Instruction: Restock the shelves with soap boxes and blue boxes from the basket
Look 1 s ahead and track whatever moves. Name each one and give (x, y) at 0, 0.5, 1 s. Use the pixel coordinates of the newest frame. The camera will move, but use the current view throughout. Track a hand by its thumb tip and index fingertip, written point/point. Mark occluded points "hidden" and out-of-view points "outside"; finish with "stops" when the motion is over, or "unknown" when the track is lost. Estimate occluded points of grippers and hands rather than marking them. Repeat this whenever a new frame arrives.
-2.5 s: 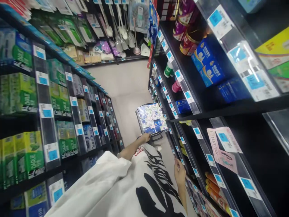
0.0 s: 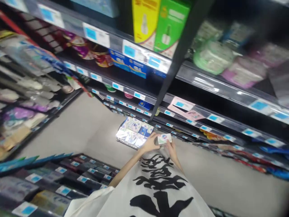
white and green soap box: (164, 139) (166, 144) (158, 143)
left hand: (159, 146)/(160, 136) (162, 151)/(164, 140) (160, 151)/(162, 140)
right hand: (169, 140)/(167, 138) (168, 144)/(169, 142) (177, 142)/(172, 143)

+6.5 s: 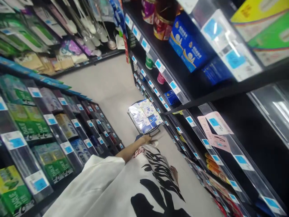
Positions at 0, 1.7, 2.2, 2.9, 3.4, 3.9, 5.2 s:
white and pink soap box: hidden hidden hidden (205, 176) (204, 178) (200, 174) (218, 201)

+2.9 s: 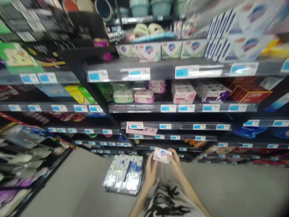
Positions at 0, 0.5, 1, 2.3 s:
white and pink soap box: (162, 156) (164, 158) (163, 159) (180, 161)
left hand: (155, 160)/(154, 153) (158, 164)/(155, 157) (162, 165)/(155, 160) (180, 170)/(183, 169)
right hand: (167, 154)/(168, 151) (168, 155)/(167, 152) (167, 157)/(167, 153) (189, 156)/(175, 150)

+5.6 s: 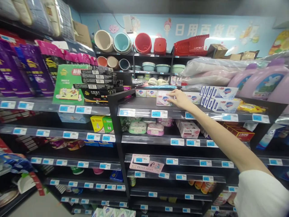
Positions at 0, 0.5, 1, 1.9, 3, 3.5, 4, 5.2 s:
white and pink soap box: (164, 98) (164, 99) (131, 106) hidden hidden hidden hidden hidden
white and green soap box: hidden hidden hidden outside outside outside outside (168, 204)
right hand: (166, 100)/(166, 95) (164, 100)/(165, 95) (183, 194)/(173, 184) outside/(138, 215) outside/(131, 210) outside outside (176, 197)/(173, 196)

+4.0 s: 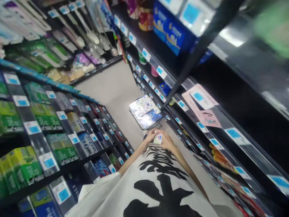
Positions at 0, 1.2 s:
white and green soap box: (158, 139) (190, 148)
left hand: (160, 132)/(158, 131) (191, 159)/(188, 138)
right hand: (160, 144)/(157, 132) (204, 158)/(199, 150)

